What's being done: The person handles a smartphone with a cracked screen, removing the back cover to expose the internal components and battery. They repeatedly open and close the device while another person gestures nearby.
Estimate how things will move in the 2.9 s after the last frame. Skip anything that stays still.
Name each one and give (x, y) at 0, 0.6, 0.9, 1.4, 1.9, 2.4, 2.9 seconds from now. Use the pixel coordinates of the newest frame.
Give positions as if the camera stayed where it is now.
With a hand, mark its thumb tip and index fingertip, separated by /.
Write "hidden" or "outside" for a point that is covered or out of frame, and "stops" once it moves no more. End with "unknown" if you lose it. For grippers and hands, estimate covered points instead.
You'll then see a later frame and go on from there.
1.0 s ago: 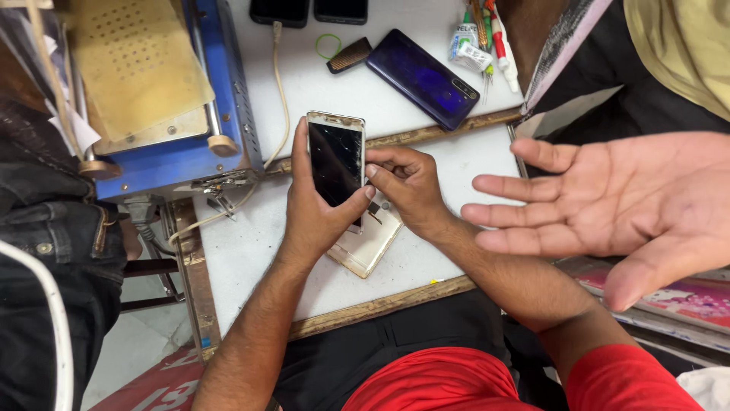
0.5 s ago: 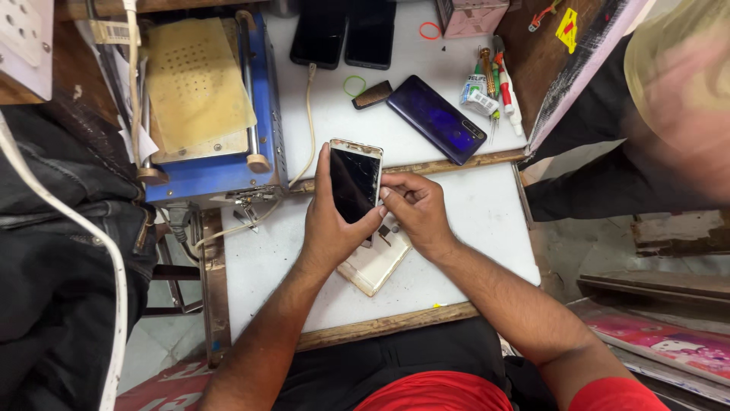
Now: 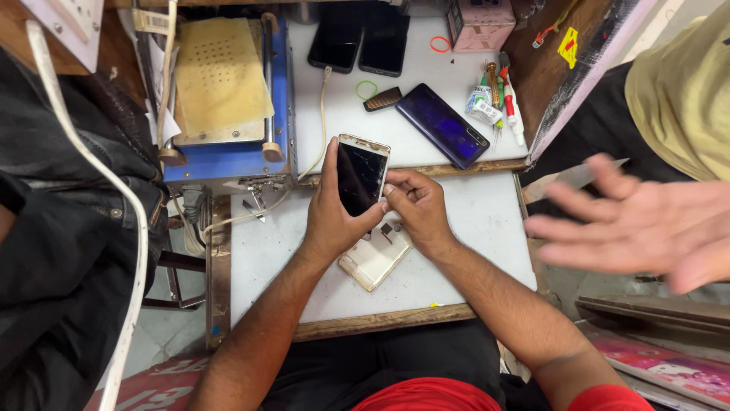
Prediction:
white smartphone with cracked screen: (362, 179) (354, 171) (364, 172) (398, 159) (419, 179) (428, 179) (429, 174)
left hand: (385, 206)/(331, 139) (379, 196)/(324, 132) (380, 198)/(335, 139) (376, 198)/(373, 180) (408, 238)/(409, 194) (410, 239)/(406, 193) (409, 237)/(396, 183)
right hand: (387, 188)/(379, 177) (383, 179)/(377, 171) (382, 171)/(379, 166) (420, 147)/(411, 143) (469, 144)/(411, 124) (477, 143)/(431, 116) (458, 150)/(424, 120)

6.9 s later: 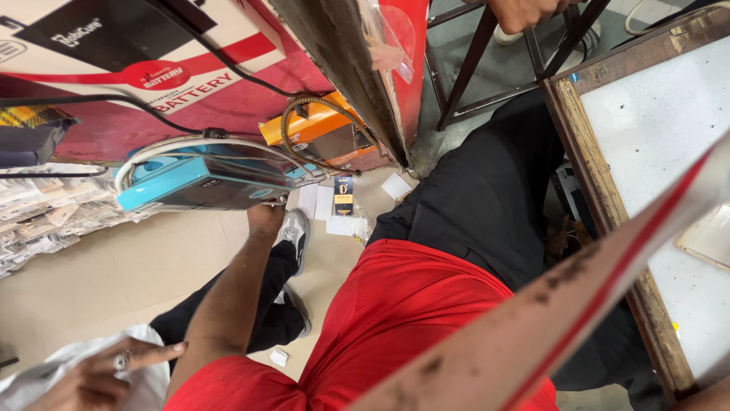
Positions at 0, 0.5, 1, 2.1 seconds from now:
left hand: (287, 189)/(278, 183) (291, 209)/(284, 198) (336, 229)/(329, 226) (476, 165)/(475, 167)

